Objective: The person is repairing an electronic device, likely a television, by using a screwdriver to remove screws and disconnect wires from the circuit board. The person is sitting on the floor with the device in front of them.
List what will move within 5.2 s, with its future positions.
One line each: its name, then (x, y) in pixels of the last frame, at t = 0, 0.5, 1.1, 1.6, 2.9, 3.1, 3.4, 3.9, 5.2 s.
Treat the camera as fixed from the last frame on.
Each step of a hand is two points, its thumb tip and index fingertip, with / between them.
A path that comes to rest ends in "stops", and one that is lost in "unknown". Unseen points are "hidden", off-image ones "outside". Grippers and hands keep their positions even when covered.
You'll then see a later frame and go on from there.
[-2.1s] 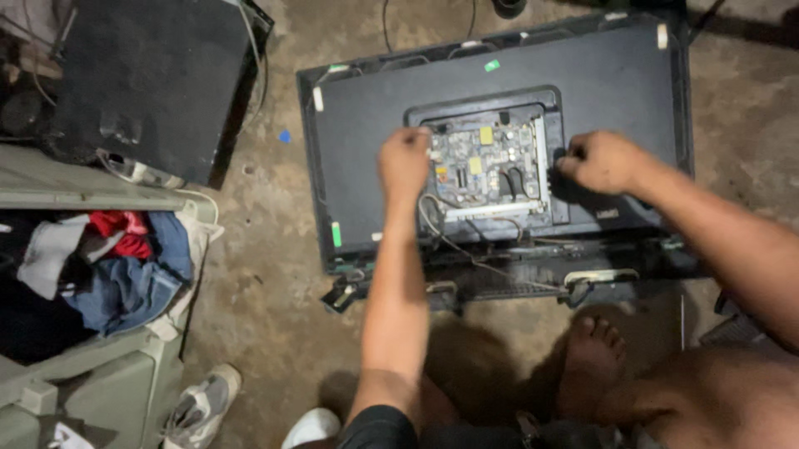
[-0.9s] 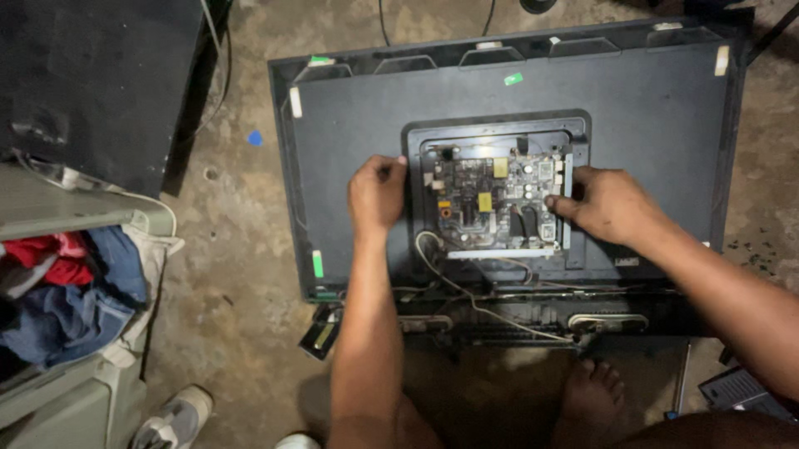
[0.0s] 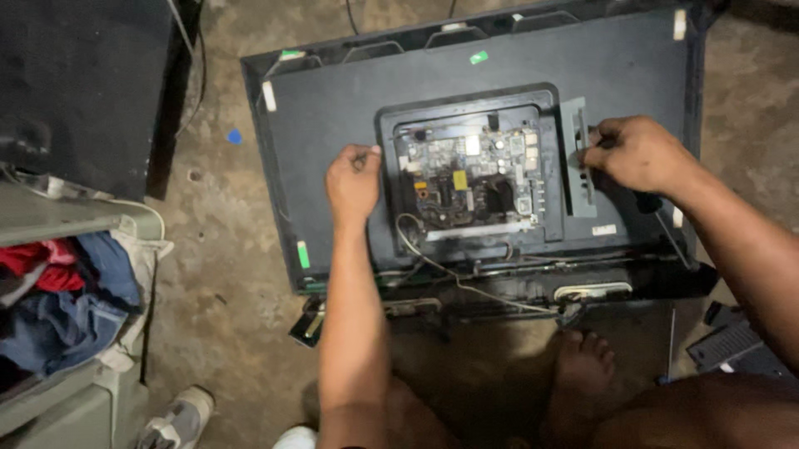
gray metal port cover plate: (578, 157) (582, 138) stops
blue and black screwdriver: (650, 205) (675, 197) (611, 63) (614, 124) (594, 140) (594, 139) (596, 136) (587, 146) (586, 126)
left hand: (376, 149)/(369, 153) (377, 151)/(369, 154) (377, 150)/(370, 150) (389, 157)/(373, 152) (398, 159)/(373, 154) (398, 158)/(374, 155) (398, 158)/(375, 155) (398, 158)/(376, 155) (357, 151)/(356, 134)
right hand: (586, 156)/(598, 150) (614, 135)/(632, 131) (673, 59)/(667, 43) (638, 114)/(652, 97) (614, 143)/(626, 118) (615, 139)/(627, 117) (617, 136)/(631, 117) (604, 163)/(620, 136) (599, 125)/(605, 62)

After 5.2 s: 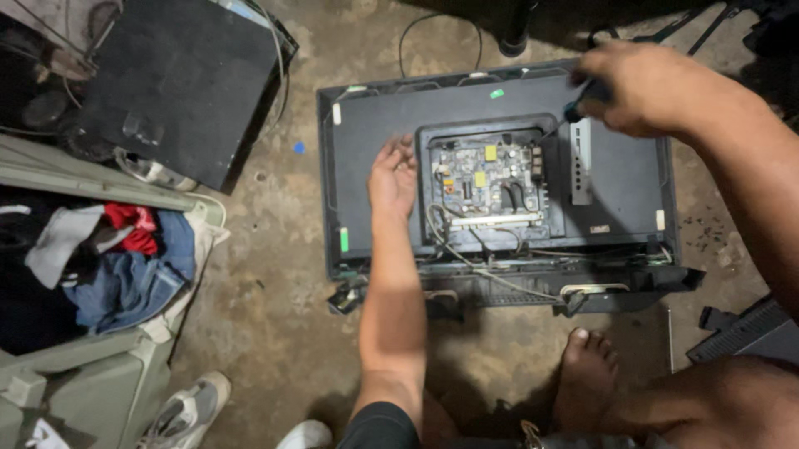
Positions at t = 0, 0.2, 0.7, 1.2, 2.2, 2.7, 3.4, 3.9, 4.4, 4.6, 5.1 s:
blue and black screwdriver: (576, 110) (582, 111) (603, 95) (581, 112) (588, 104) (601, 64) (587, 63) (602, 69) (602, 70) (602, 67) (562, 82)
left hand: (397, 150)/(397, 137) (408, 140)/(419, 133) (515, 147)/(510, 135) (543, 149)/(535, 144) (533, 136)/(532, 138) (533, 134)/(533, 136) (532, 130)/(534, 130) (530, 131)/(531, 129) (528, 133)/(526, 129) (524, 143)/(521, 136) (430, 117)/(435, 120)
right hand: (584, 104)/(586, 67) (584, 94)/(608, 67) (598, 106)/(619, 71) (587, 136)/(606, 92) (631, 113)/(624, 89) (641, 66)/(637, 56) (636, 65)/(629, 49) (641, 68)/(642, 59) (642, 69)/(648, 61) (643, 68)/(648, 59) (605, 93)/(604, 65)

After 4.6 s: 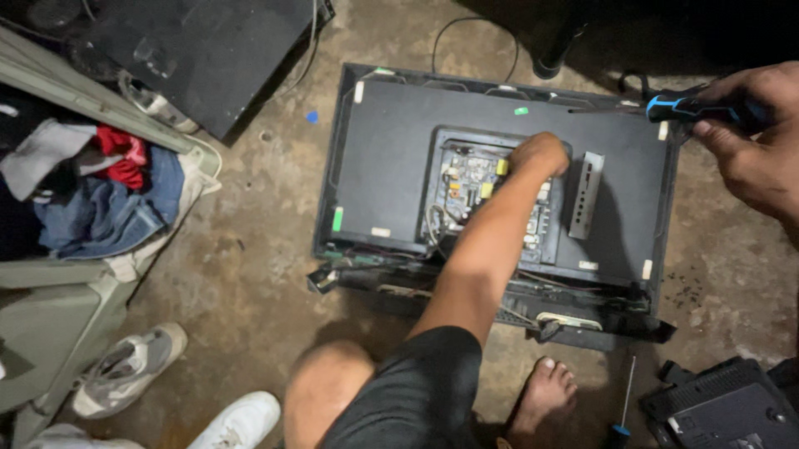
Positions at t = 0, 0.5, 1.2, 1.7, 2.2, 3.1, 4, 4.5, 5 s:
blue and black screwdriver: (660, 109) (621, 110) (477, 145) (473, 142) (476, 141) (473, 138) (477, 118) (467, 132) (506, 157)
left hand: (550, 167)/(548, 160) (474, 113)/(477, 118) (455, 160)/(463, 152) (453, 162)/(462, 151) (452, 163)/(459, 157) (474, 143)/(473, 135) (480, 144)/(471, 133) (466, 157)/(455, 156) (433, 152)/(437, 154)
right hand: (699, 119)/(708, 112) (660, 132)/(668, 105) (490, 154)/(489, 124) (483, 151)/(481, 118) (488, 150)/(486, 121) (478, 129)/(486, 110) (462, 133)/(471, 77) (468, 135)/(470, 106) (526, 170)/(539, 139)

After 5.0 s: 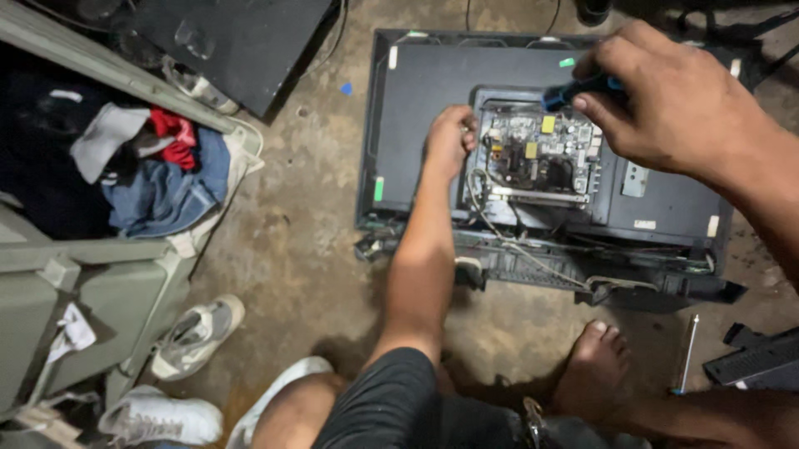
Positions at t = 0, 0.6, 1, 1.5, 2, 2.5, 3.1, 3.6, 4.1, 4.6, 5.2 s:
blue and black screwdriver: (557, 97) (553, 152) (559, 148) (565, 154) (651, 177) (666, 172) (669, 168) (667, 168) (667, 174) (680, 166) (680, 157)
left hand: (466, 108)/(471, 111) (483, 175)/(470, 163) (478, 181)/(469, 175) (481, 190)/(459, 182) (572, 168)/(568, 153) (616, 191)/(619, 184) (611, 192)/(615, 184) (615, 190)/(618, 183) (622, 193)/(627, 184) (641, 191)/(628, 180) (633, 184)/(633, 177)
right hand: (582, 109)/(595, 72) (559, 155)/(566, 121) (567, 148)/(577, 116) (572, 153)/(580, 122) (660, 165)/(672, 131) (677, 167)/(687, 143) (678, 162)/(687, 134) (675, 163)/(684, 137) (687, 181)/(670, 152) (709, 162)/(693, 135) (697, 164)/(697, 121)

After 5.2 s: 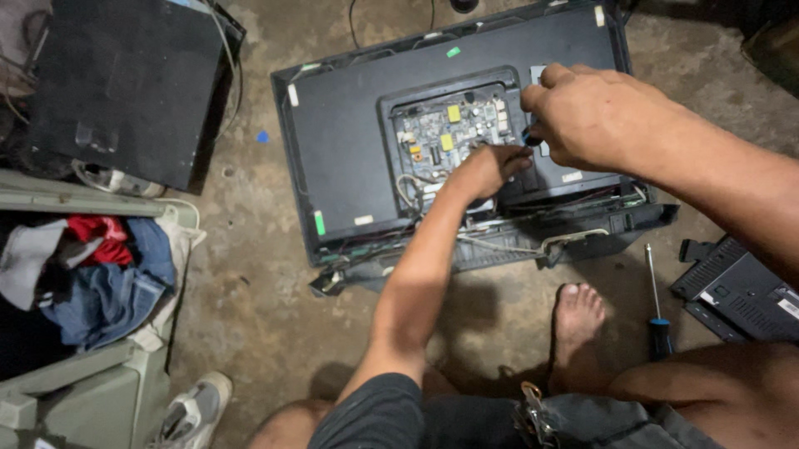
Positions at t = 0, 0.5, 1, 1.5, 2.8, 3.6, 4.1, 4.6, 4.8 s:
blue and black screwdriver: (532, 137) (530, 138) (534, 137) (536, 144) (531, 155) (572, 120) (564, 124) (551, 121) (555, 115)
left hand: (528, 162)/(529, 154) (528, 163)/(528, 157) (524, 164)/(520, 159) (529, 169)/(520, 159) (509, 168)/(509, 173) (500, 185)/(501, 177) (489, 189)/(489, 187) (503, 180)/(489, 185) (494, 169)/(494, 167)
right hand: (547, 139)/(534, 102) (542, 143)/(533, 105) (537, 149)/(536, 106) (542, 141)/(539, 114) (555, 157)/(549, 131) (605, 116)/(595, 93) (596, 119)/(593, 97) (566, 112)/(557, 86) (573, 103)/(563, 82)

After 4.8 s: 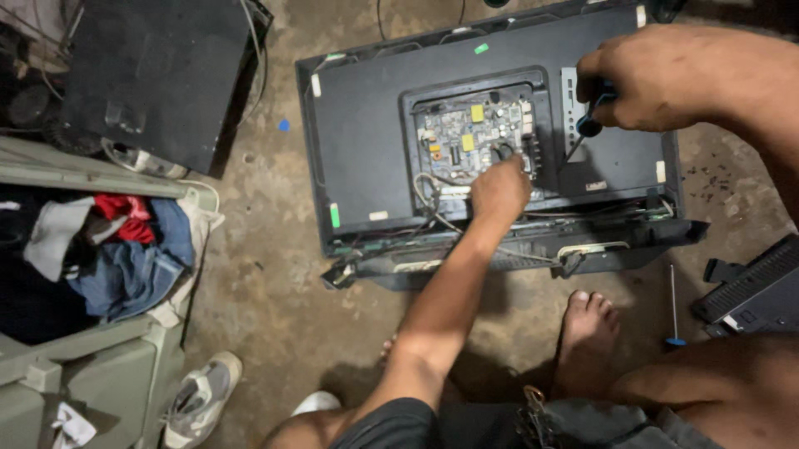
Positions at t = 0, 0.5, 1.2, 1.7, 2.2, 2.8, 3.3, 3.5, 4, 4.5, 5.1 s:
blue and black screwdriver: (589, 125) (604, 116) (602, 130) (571, 181) (557, 172) (556, 175) (564, 180) (569, 181) (571, 178) (572, 177) (553, 181)
left hand: (519, 173)/(519, 170) (512, 167)/(515, 168) (521, 159)/(521, 151) (519, 154)/(518, 146) (519, 150)/(517, 142) (523, 159)/(521, 149) (531, 157)/(530, 150) (533, 158)/(529, 151) (533, 157)/(532, 152) (527, 151)/(527, 147) (526, 153)/(525, 146)
right hand: (609, 114)/(601, 90) (625, 109)/(617, 77) (594, 118)/(593, 87) (542, 158)/(555, 146) (533, 148)/(533, 136) (533, 151)/(531, 142) (543, 162)/(541, 147) (547, 160)/(539, 147) (546, 152)/(543, 147) (545, 148)/(540, 140) (536, 146)/(535, 140)

